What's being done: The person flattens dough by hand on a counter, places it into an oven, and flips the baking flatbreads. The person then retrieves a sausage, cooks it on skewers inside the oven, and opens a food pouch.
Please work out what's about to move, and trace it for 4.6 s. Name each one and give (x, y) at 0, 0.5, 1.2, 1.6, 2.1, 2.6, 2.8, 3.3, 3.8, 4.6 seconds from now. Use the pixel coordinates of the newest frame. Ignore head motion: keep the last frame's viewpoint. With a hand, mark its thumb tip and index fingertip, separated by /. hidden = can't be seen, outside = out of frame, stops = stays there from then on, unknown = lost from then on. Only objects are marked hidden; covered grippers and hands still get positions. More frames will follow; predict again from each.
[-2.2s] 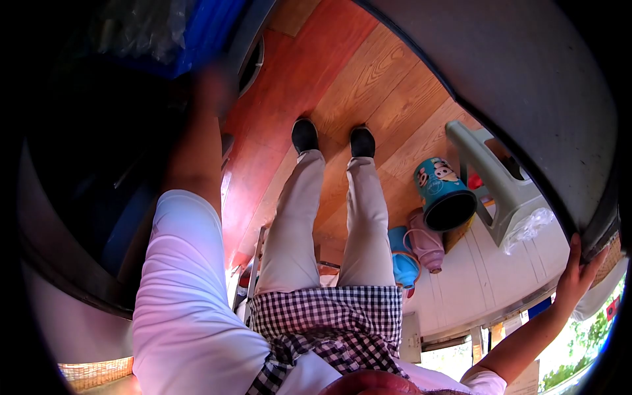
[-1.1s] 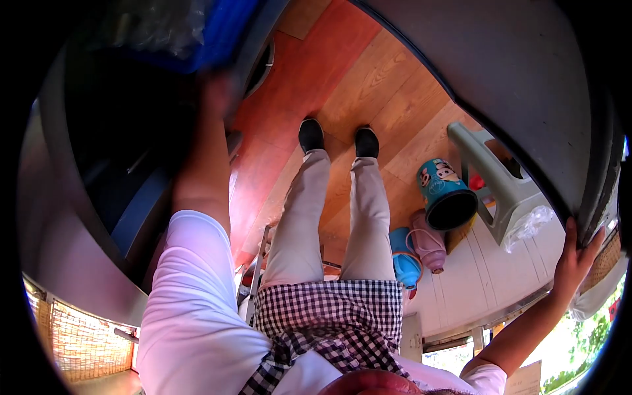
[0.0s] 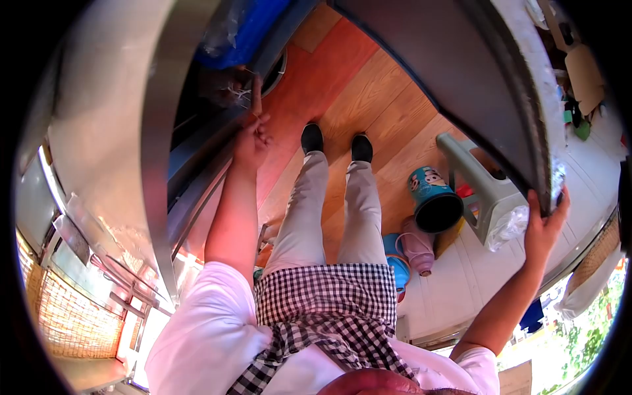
sausage on a stick: (257, 96) (232, 193) (199, 343) (208, 365) (264, 377) (295, 380) (302, 377) (307, 374) (322, 375) (366, 381)
steel refrigerator door: (469, 84) (419, 82) (231, 190) (191, 219) (191, 219) (191, 219) (191, 219) (191, 219) hidden hidden
left hand: (261, 119)/(265, 117) (242, 260)/(255, 251) (221, 362)/(228, 357) (235, 375)/(236, 370) (291, 384)/(292, 379) (317, 383)/(318, 379) (324, 381)/(324, 377) (330, 378)/(330, 375) (342, 377)/(343, 372) (378, 382)/(378, 379)
right hand: (534, 191)/(558, 182) (466, 251)/(508, 231) (279, 310)/(271, 269) (229, 276)/(225, 244) (234, 326)/(231, 310) (234, 294)/(237, 287) (203, 226)/(214, 213) (172, 196)/(183, 187) (204, 270)/(210, 262) (339, 392)/(341, 388)

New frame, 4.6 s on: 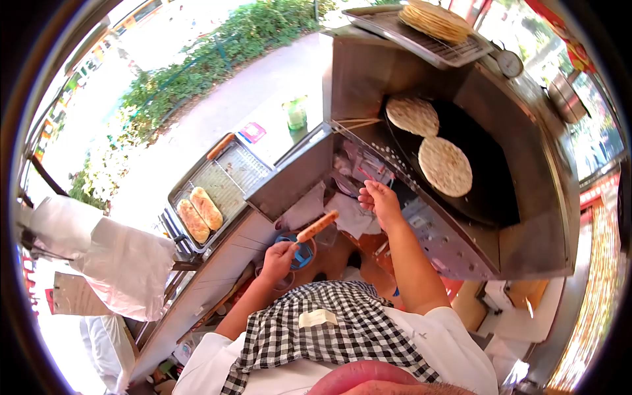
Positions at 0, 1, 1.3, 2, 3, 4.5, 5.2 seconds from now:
sausage on a stick: (317, 227) (327, 209) (334, 199) (426, 163) (429, 160) (432, 143) (460, 138)
thin bamboo skewer: (362, 124) (368, 124) (392, 150) (425, 197) (434, 191) (432, 170) (463, 163)
left hand: (295, 247)/(297, 249) (301, 239)/(305, 241) (303, 228)/(306, 229) (380, 175)/(383, 177) (381, 176)/(385, 172) (387, 157)/(391, 154) (429, 137)/(429, 137)
right hand: (369, 182)/(364, 183) (350, 131)/(346, 134) (384, 173)/(380, 176) (439, 227)/(436, 226) (450, 219)/(446, 218) (446, 196)/(442, 194) (473, 185)/(465, 183)

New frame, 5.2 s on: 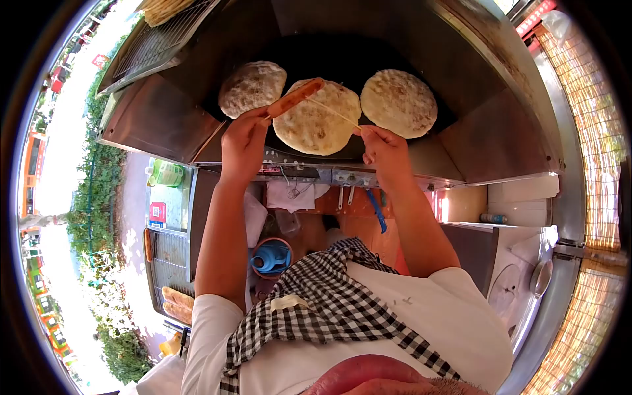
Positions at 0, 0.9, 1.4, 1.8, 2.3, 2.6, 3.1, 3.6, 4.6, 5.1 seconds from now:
sausage on a stick: (294, 98) (340, 49) (337, 49) (336, 50) (338, 50) (341, 49) stops
thin bamboo skewer: (333, 112) (355, 58) (357, 70) (357, 72) (359, 68) (359, 60) (367, 61) stops
left hand: (263, 122)/(266, 118) (280, 108)/(273, 97) (231, 199)/(224, 188) (220, 236)/(216, 227) (223, 250)/(217, 242) (228, 259)/(222, 252) (244, 274)/(240, 269) (259, 291)/(258, 292) (256, 296)/(259, 297) (253, 298)/(255, 298)
right hand: (365, 130)/(354, 131) (366, 72)/(361, 73) (374, 93)/(386, 83) (374, 118)/(382, 106) (360, 98)/(368, 84) (353, 82)/(362, 71) (315, 81)/(324, 69) (319, 116)/(322, 102) (276, 228)/(277, 210) (274, 246)/(274, 231)

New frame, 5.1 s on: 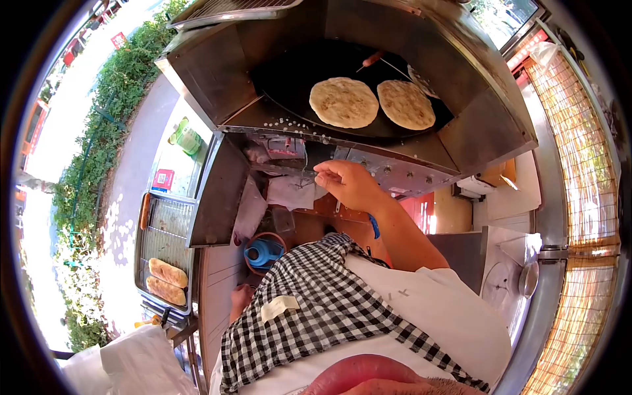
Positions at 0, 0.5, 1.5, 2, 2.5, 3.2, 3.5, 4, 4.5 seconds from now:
left hand: (248, 284)/(250, 286) (262, 276)/(262, 275) (279, 294)/(280, 295) (264, 295)/(266, 295) (254, 290)/(256, 291) (250, 311)/(252, 311) (277, 322)/(280, 322) (301, 330)/(303, 330) (267, 330)/(269, 329)
right hand: (319, 181)/(317, 171) (332, 173)/(330, 165) (308, 200)/(304, 193) (282, 218)/(278, 209) (278, 227)/(276, 218) (263, 248)/(259, 237) (270, 247)/(264, 238) (299, 242)/(298, 236) (282, 266)/(282, 257)

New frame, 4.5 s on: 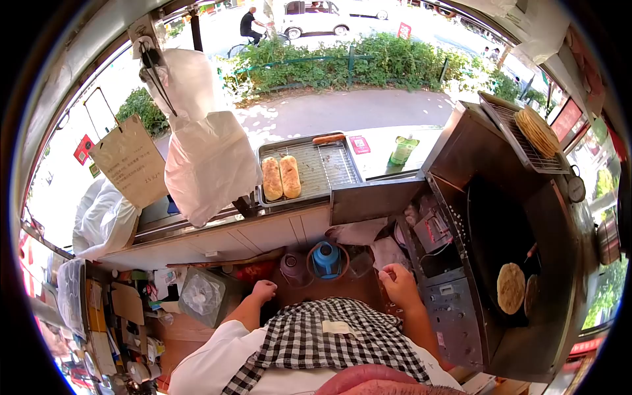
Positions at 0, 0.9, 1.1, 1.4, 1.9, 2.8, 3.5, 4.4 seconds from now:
left hand: (276, 286)/(276, 288) (261, 292)/(262, 293) (271, 299)/(271, 300) (276, 303)/(276, 305) (271, 324)/(270, 326) (223, 327)/(224, 329) (241, 338)/(241, 341) (279, 309)/(280, 309)
right hand: (382, 273)/(385, 270) (380, 311)/(386, 309) (388, 322)/(390, 323) (392, 342)/(390, 348) (399, 326)/(397, 329) (345, 314)/(345, 315) (364, 346)/(364, 348) outside

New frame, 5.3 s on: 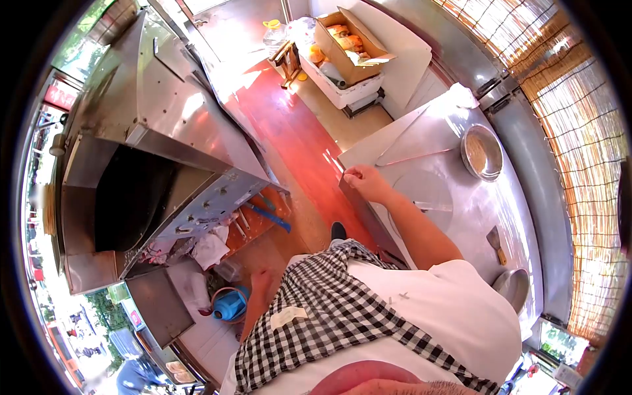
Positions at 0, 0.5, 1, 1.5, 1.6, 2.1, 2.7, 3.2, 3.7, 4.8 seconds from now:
orange spouted food pouch: hidden hidden hidden (339, 19) (339, 19) hidden hidden (420, 53) (440, 174) (413, 387)
left hand: (270, 269)/(272, 269) (307, 184)/(305, 181) (331, 79)/(331, 78) (336, 21)/(335, 21) (342, 22)/(340, 23) (381, 86)/(381, 86) (390, 75)/(390, 75) (417, 39)/(423, 39) (455, 161)/(459, 167) (420, 382)/(417, 380)
right hand: (346, 178)/(347, 177) (361, 151)/(361, 148) (398, 105)/(397, 107) (386, 76)/(388, 80) (380, 69)/(382, 73) (389, 70)/(389, 77) (409, 74)/(409, 81) (431, 123)/(441, 130) (448, 193)/(453, 196) outside

